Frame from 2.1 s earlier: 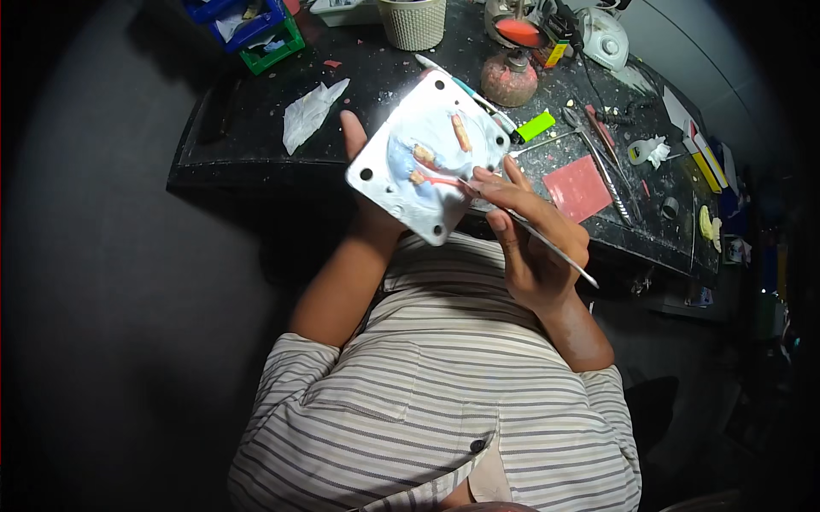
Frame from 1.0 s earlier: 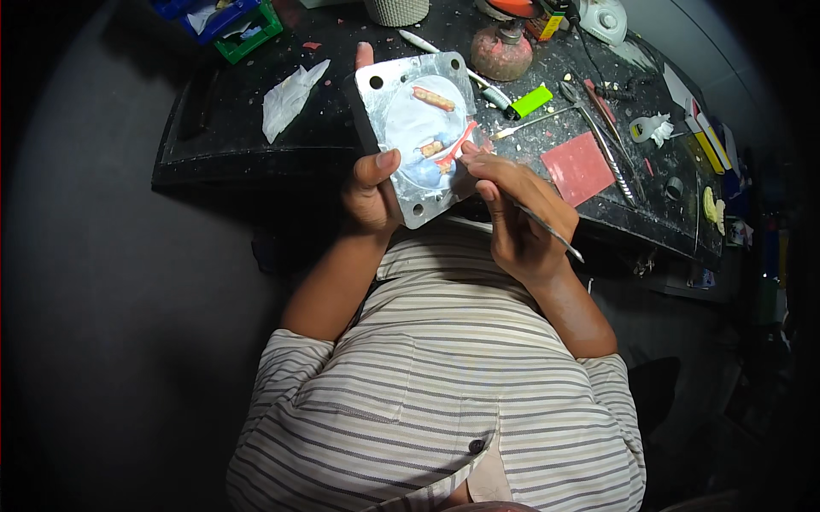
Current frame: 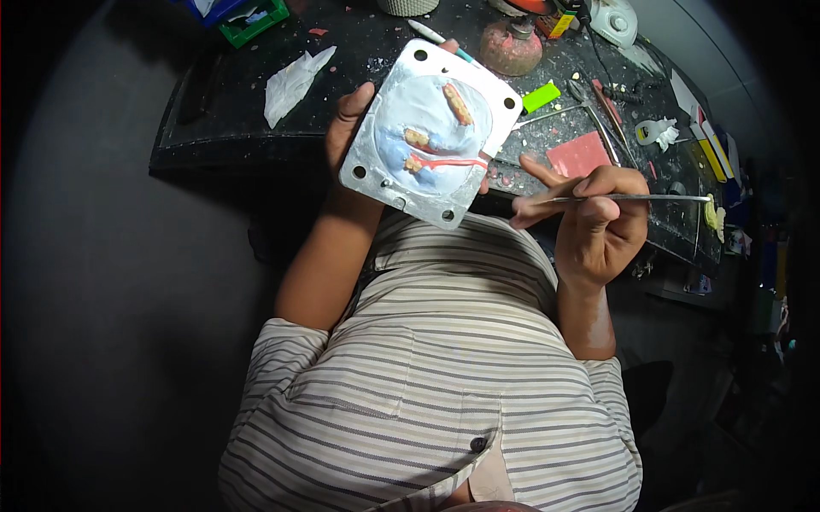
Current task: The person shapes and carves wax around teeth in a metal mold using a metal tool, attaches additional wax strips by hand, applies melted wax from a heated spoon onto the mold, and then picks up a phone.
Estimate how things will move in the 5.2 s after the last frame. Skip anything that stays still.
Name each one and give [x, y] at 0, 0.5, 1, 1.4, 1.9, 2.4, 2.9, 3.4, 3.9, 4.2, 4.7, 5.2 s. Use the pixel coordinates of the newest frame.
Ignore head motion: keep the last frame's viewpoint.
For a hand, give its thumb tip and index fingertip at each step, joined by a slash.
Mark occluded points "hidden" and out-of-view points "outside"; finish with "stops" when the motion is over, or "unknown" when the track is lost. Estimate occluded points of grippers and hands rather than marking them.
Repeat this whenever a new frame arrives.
square metal denture mold: [430, 133] [438, 150] [439, 151] [440, 152] [438, 152] [438, 152] [436, 152] [436, 152] [434, 150] [434, 150] [433, 148] [429, 146]
metal wax carving tool: [621, 197] [532, 230] [518, 232] [521, 234] [523, 235] [525, 234] [528, 235] [533, 234] [538, 232] [541, 231] [555, 231] [549, 238]
left hand: [361, 84]/[447, 58] [366, 66]/[480, 72] [369, 65]/[476, 75] [372, 61]/[485, 77] [365, 62]/[481, 76] [367, 62]/[481, 77] [364, 62]/[485, 82] [368, 62]/[486, 75] [368, 60]/[483, 79] stops
right hand: [610, 211]/[583, 177] [478, 212]/[478, 193] [464, 211]/[464, 195] [468, 212]/[468, 196] [470, 211]/[470, 199] [475, 212]/[471, 198] [476, 214]/[474, 197] [480, 213]/[482, 197] [485, 212]/[486, 196] [485, 210]/[487, 194] [506, 208]/[512, 190] [496, 223]/[498, 201]

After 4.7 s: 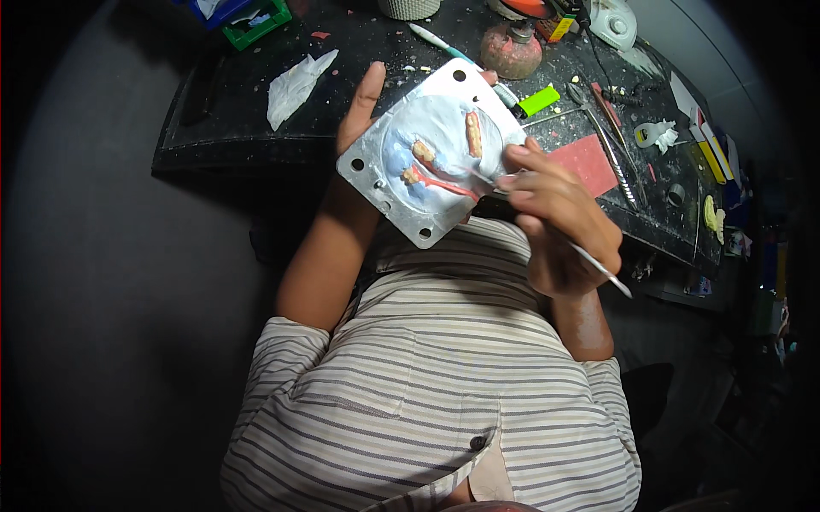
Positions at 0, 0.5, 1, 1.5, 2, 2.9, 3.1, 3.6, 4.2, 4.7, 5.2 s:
square metal denture mold: [433, 151] [429, 149] [429, 149] [429, 148] [426, 145] [426, 147] [426, 147] [426, 144] [432, 124] stops
metal wax carving tool: [553, 232] [547, 239] [523, 232] [530, 231] [544, 226] [527, 228] [535, 229] [623, 220] [539, 195] [537, 193] [531, 199]
left hand: [368, 63]/[482, 85] [366, 64]/[478, 86] [364, 66]/[478, 81] [365, 64]/[477, 83] [363, 63]/[479, 83] [364, 65]/[473, 83] [363, 63]/[468, 86] [360, 62]/[471, 81] [343, 86]/[423, 57] [324, 96]/[416, 53] [341, 89]/[412, 49]
right hand: [505, 209]/[511, 191] [495, 224]/[497, 202] [472, 212]/[472, 196] [477, 210]/[479, 197] [489, 205]/[492, 191] [473, 209]/[477, 195] [478, 208]/[483, 195] [594, 210]/[569, 188] [509, 164]/[510, 146] [501, 161]/[505, 147] [498, 165]/[498, 153]

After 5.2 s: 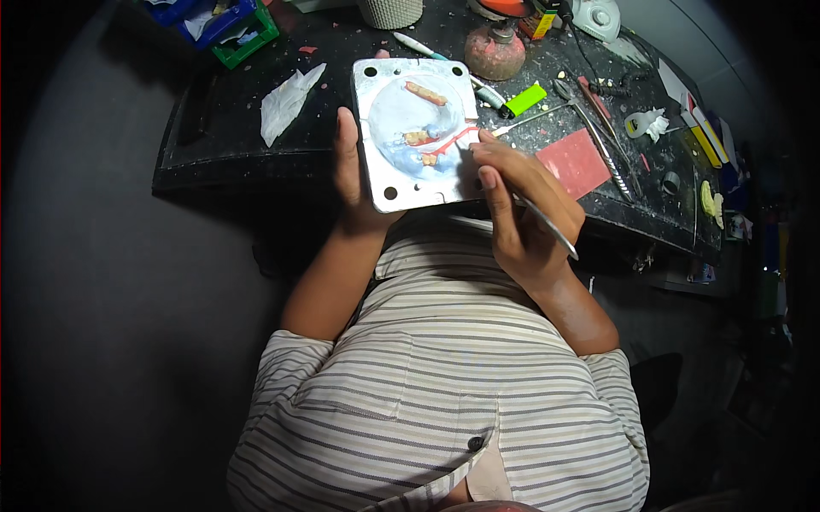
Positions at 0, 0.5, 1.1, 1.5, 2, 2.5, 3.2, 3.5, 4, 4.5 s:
square metal denture mold: [418, 133] [417, 136] [421, 139] [423, 142] [425, 143] [401, 123] stops
metal wax carving tool: [521, 198] [521, 206] [538, 187] [543, 186] [542, 187] [594, 170] [515, 179] [495, 189] [506, 184] [495, 192]
left hand: [328, 104]/[396, 58] [329, 106]/[387, 55] [333, 116]/[389, 53] [342, 120]/[392, 54] [344, 120]/[393, 53] [308, 96]/[391, 50] stops
right hand: [487, 168]/[485, 155] [485, 178]/[483, 166] [496, 167]/[496, 156] [505, 165]/[501, 154] [502, 163]/[500, 153] [582, 169]/[566, 159] [478, 147]/[482, 130] [462, 159]/[466, 145] [471, 157]/[472, 140] [463, 165]/[464, 148]

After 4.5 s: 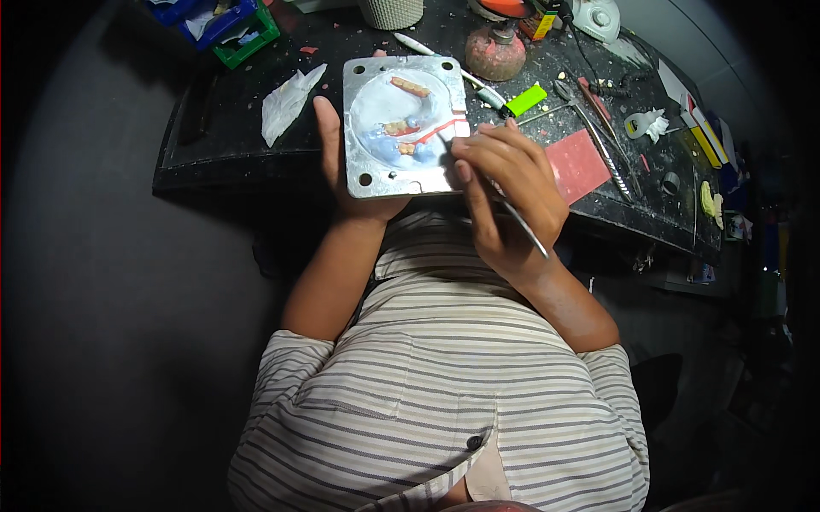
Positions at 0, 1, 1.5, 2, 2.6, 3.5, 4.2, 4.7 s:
square metal denture mold: [406, 127] [417, 136] [421, 139] [421, 138] [407, 132] [416, 149] stops
metal wax carving tool: [496, 192] [524, 197] [524, 194] [522, 215] [599, 162] [522, 201] [526, 202] [534, 202]
left hand: [311, 98]/[385, 56] [307, 109]/[388, 52] [316, 113]/[391, 54] [315, 111]/[391, 54] [314, 88]/[416, 65] [330, 88]/[446, 93] [323, 87]/[443, 86] [327, 86]/[443, 93]
right hand: [464, 165]/[465, 148] [485, 168]/[489, 159] [486, 167]/[492, 159] [474, 186]/[478, 177] [585, 166]/[564, 164] [461, 194]/[466, 179] [470, 191]/[473, 180] [481, 194]/[483, 182]

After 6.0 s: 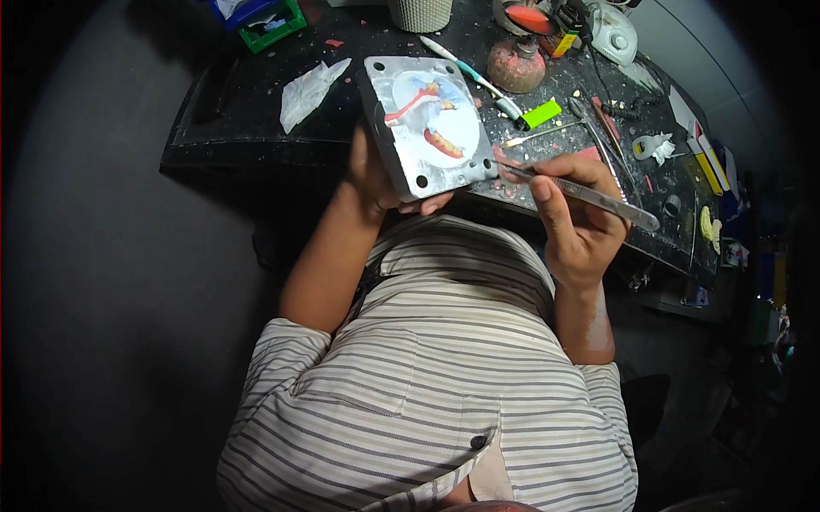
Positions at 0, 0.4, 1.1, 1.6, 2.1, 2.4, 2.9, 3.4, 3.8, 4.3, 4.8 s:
square metal denture mold: [429, 124] [434, 140] [436, 143] [445, 149] [451, 152] [452, 154] [453, 153] [432, 120] [423, 128] [416, 147] [415, 151]
metal wax carving tool: [575, 191] [514, 163] [503, 188] [521, 194] [532, 176] [531, 190] [529, 181] [606, 157] [596, 197] [542, 205] [537, 228]
left hand: [360, 88]/[481, 107] [363, 110]/[443, 94] [397, 108]/[469, 99] [391, 108]/[468, 111] [383, 110]/[473, 115] [400, 113]/[474, 115] [409, 114]/[478, 119] [327, 121]/[445, 88] [450, 225]/[381, 81] [402, 229]/[334, 91] [378, 243]/[329, 91]
right hand: [541, 180]/[543, 164] [461, 137]/[464, 126] [453, 155]/[456, 142] [466, 158]/[470, 145] [472, 157]/[475, 144] [472, 162]/[473, 151] [466, 164]/[469, 152] [576, 147]/[566, 134] [559, 171]/[555, 149] [508, 173]/[510, 153] [490, 197]/[495, 166]

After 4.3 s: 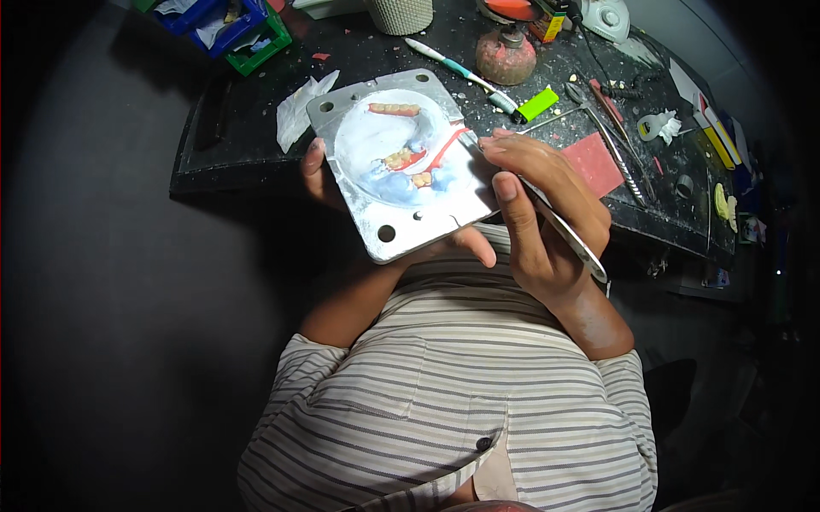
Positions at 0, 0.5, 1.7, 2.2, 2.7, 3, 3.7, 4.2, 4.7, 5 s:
square metal denture mold: [402, 159] [402, 163] [442, 178] [450, 197] [451, 197] [451, 194] [453, 190] [417, 154] [395, 120] [375, 116]
metal wax carving tool: [538, 205] [534, 230] [618, 189] [546, 240] [538, 262] [536, 254] [551, 222] [680, 168] [715, 188] [690, 195]
left hand: [394, 246]/[318, 111] [372, 262]/[313, 112] [337, 117]/[488, 124] [362, 119]/[477, 123] [362, 121]/[479, 127] [363, 121]/[477, 126] [374, 122]/[475, 128] [335, 105]/[459, 107] [324, 98]/[365, 74] [318, 91]/[349, 78]
right hand: [500, 175]/[499, 153] [482, 203]/[483, 170] [653, 183]/[610, 177] [490, 220]/[494, 205] [481, 243]/[483, 227] [479, 237]/[481, 220] [486, 216]/[489, 201] [670, 162]/[651, 154] [703, 173]/[692, 181] [679, 191]/[677, 208]

